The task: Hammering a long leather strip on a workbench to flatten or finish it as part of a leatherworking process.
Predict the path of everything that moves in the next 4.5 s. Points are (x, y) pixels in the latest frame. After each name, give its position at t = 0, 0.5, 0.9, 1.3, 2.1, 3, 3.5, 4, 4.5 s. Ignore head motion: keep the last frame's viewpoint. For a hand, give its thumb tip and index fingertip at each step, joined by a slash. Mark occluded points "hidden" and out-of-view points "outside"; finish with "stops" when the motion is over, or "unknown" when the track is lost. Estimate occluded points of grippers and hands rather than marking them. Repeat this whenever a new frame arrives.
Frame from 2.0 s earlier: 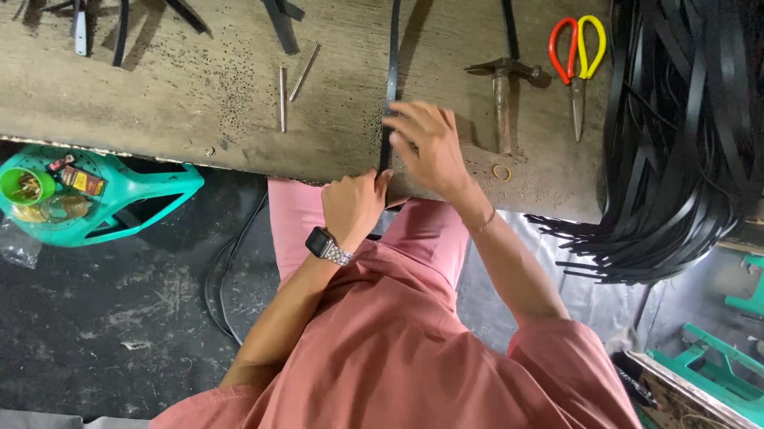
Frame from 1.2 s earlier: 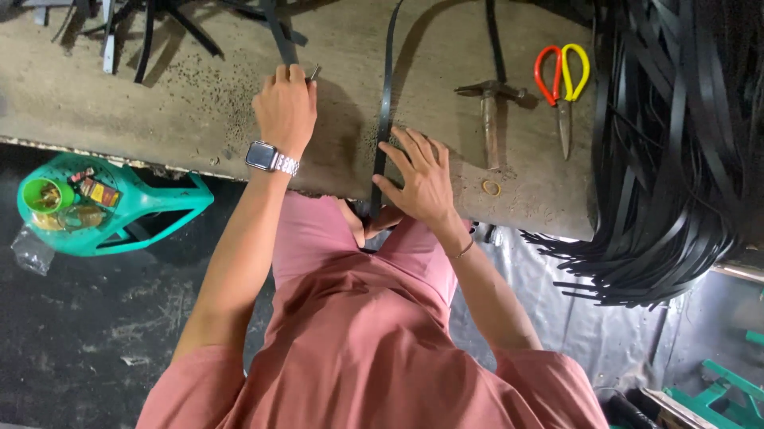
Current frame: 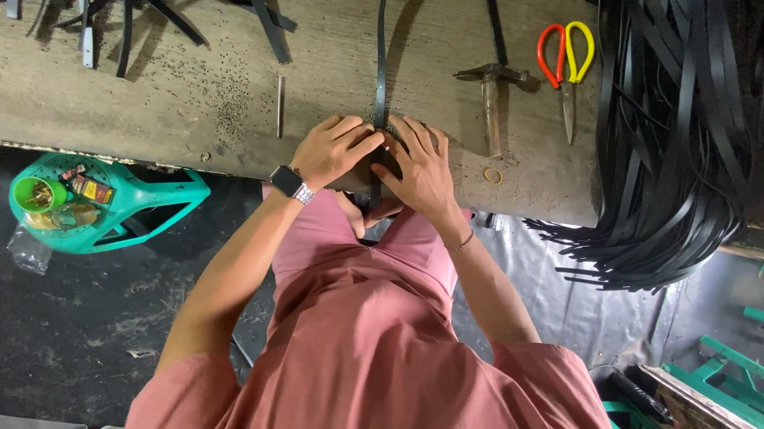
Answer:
wooden-handled hammer: (492, 101) (492, 101) (492, 101) (492, 101) (492, 101) (492, 101) (492, 101) (493, 99) (476, 110)
thin metal hole punch: hidden hidden hidden hidden (363, 125) (371, 119) (374, 122) (378, 132) (372, 138)
left hand: (370, 132)/(385, 134) (372, 137)/(386, 132) (377, 144)/(385, 134) (380, 144)/(383, 134) (366, 112)/(367, 113) (372, 119)/(374, 122) (376, 122)/(379, 128) (384, 131)/(387, 134) (384, 134)/(385, 135)
right hand: (372, 164)/(386, 137) (372, 163)/(385, 137) (374, 163)/(383, 134) (375, 163)/(386, 136) (372, 163)/(383, 126) (371, 162)/(385, 126) (373, 164)/(385, 127) (493, 121)/(510, 123) (481, 131)/(494, 155)

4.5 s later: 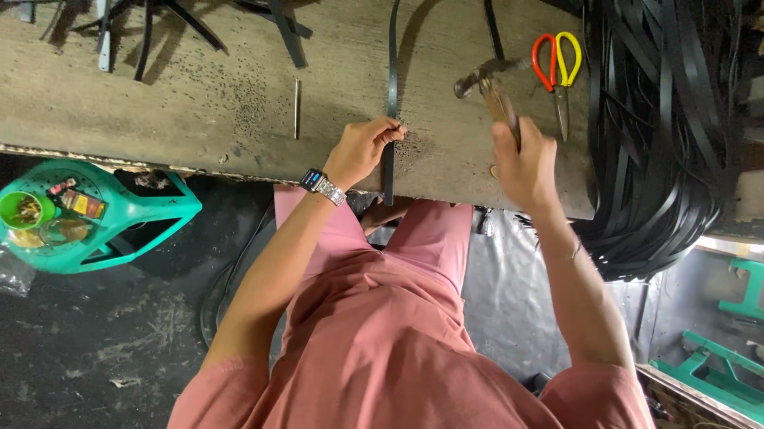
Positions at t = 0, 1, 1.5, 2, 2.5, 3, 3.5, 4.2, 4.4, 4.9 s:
wooden-handled hammer: (497, 102) (455, 134) (448, 139) (500, 120) (503, 119) (503, 119) (503, 119) (505, 119) (501, 112) (433, 130)
thin metal hole punch: (399, 132) (398, 132) (399, 133) (397, 130) (371, 98) (382, 103) (385, 105) (399, 118) stops
left hand: (398, 134)/(399, 135) (404, 138)/(400, 145) (405, 134)/(401, 140) (398, 131)/(403, 119) (367, 85)/(373, 94) (389, 94)/(390, 95) (390, 96)/(394, 99) (400, 113)/(399, 122) (399, 117)/(397, 126) (398, 123)/(391, 138)
right hand: (495, 125)/(505, 149) (452, 158)/(464, 170) (455, 168)/(476, 188) (488, 136)/(501, 119) (386, 149)/(394, 128) (382, 149)/(397, 119) (385, 149)/(397, 121) (497, 139)/(518, 136) (493, 133)/(507, 136) (428, 156)/(451, 167)

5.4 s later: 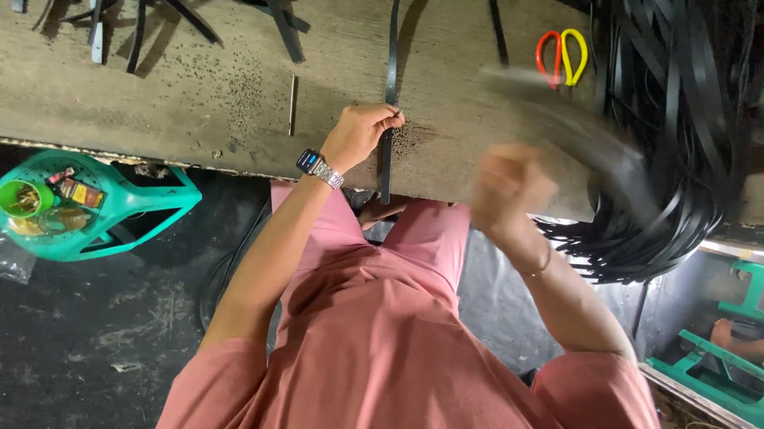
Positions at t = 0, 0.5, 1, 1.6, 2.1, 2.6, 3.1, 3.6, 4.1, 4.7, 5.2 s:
wooden-handled hammer: (549, 143) (489, 137) (516, 114) (518, 114) (518, 114) (518, 114) (518, 114) (518, 114) (518, 114) (503, 119) (427, 121)
thin metal hole punch: (395, 118) (393, 117) (394, 110) (384, 103) (363, 96) (381, 98) (379, 100) (380, 100) (386, 104) (388, 108) (387, 114)
left hand: (400, 120)/(392, 128) (400, 122)/(392, 127) (388, 106)/(401, 104) (394, 101)/(392, 115) (366, 85)/(371, 87) (383, 87)/(386, 90) (381, 89)/(384, 92) (381, 89)/(385, 94) (392, 100)/(394, 103) (394, 106)/(391, 116) (392, 113)/(380, 129)
right hand: (429, 166)/(451, 173) (456, 171)/(456, 174) (510, 140)/(527, 120) (388, 133)/(399, 124) (383, 141)/(392, 124) (379, 160)/(393, 120) (379, 159)/(395, 137) (379, 157)/(396, 137) (381, 157)/(397, 131) (489, 143)/(504, 142) (424, 152)/(450, 166)

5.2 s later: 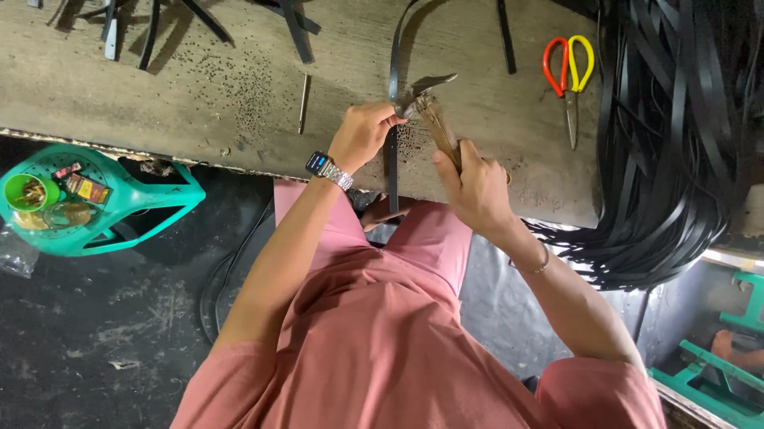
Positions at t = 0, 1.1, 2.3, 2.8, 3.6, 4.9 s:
wooden-handled hammer: (437, 124) (436, 123) (438, 124) (439, 117) (474, 113) (497, 124)
thin metal hole punch: (396, 117) (401, 116) (401, 114) (401, 114) (399, 116) (368, 89)
left hand: (401, 116)/(388, 131) (407, 117)/(405, 124) (408, 120)/(393, 131) (407, 119)/(396, 131) (409, 115)/(406, 125) (372, 83)/(378, 89)
right hand: (433, 155)/(457, 169) (432, 153)/(455, 167) (429, 157)/(453, 167) (437, 151)/(457, 163) (463, 145)/(483, 158) (396, 147)/(396, 146)

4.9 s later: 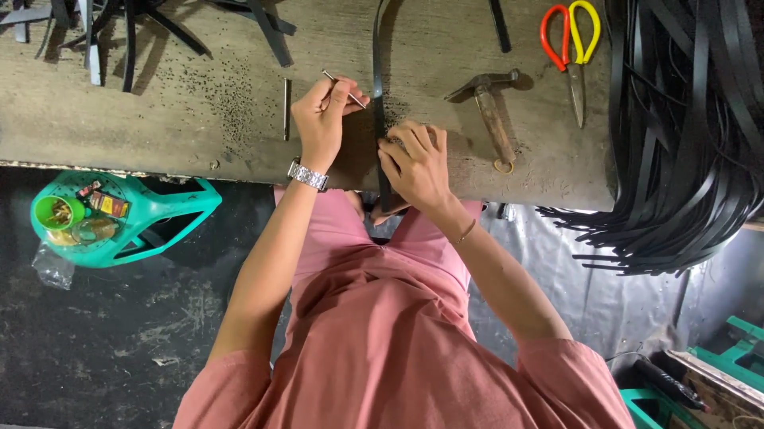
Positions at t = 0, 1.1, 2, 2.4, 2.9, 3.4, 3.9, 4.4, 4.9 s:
wooden-handled hammer: (491, 112) (491, 112) (491, 112) (491, 112) (491, 112) (492, 109) (491, 108) (456, 122) (427, 126)
thin metal hole punch: (345, 89) (332, 87) (372, 104) (369, 104) (376, 108) (383, 118) (383, 117) (386, 120) (389, 121)
left hand: (347, 83)/(357, 88) (331, 80)/(346, 82) (380, 99)/(384, 104) (377, 98)/(382, 106) (386, 107)/(386, 113) (390, 115)/(387, 127) (390, 117)/(391, 123) (390, 121)/(387, 130) (396, 124)/(390, 136)
right hand: (382, 146)/(382, 145) (397, 149)/(398, 156) (383, 156)/(393, 152) (382, 155)/(392, 153) (402, 146)/(402, 139) (491, 136)/(505, 120) (489, 128)/(503, 116) (455, 148)/(466, 157) (429, 154)/(444, 148)

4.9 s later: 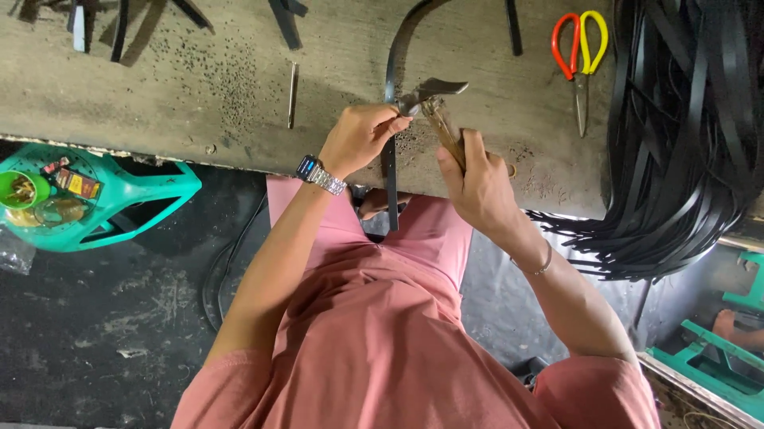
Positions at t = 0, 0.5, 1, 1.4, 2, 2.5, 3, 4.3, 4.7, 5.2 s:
wooden-handled hammer: (442, 125) (441, 127) (442, 126) (444, 121) (426, 130) (461, 110) (495, 112) stops
thin metal hole punch: (400, 117) (398, 116) (399, 118) (399, 118) (396, 123) (396, 119) (396, 116) (322, 81) (292, 92) (292, 92)
left hand: (408, 121)/(400, 133) (403, 122)/(392, 132) (402, 125)/(397, 130) (401, 124)/(398, 132) (403, 129)/(386, 141) (404, 122)/(399, 132) (406, 121)/(397, 119) (313, 70)/(322, 69) (344, 137)/(355, 147) (384, 196)/(367, 208)
right hand: (441, 154)/(455, 149) (431, 153)/(452, 158) (437, 158)/(455, 160) (436, 153)/(456, 161) (421, 169)/(447, 174) (452, 141)/(467, 157) (400, 145)/(406, 150) (394, 137)/(400, 121) stops

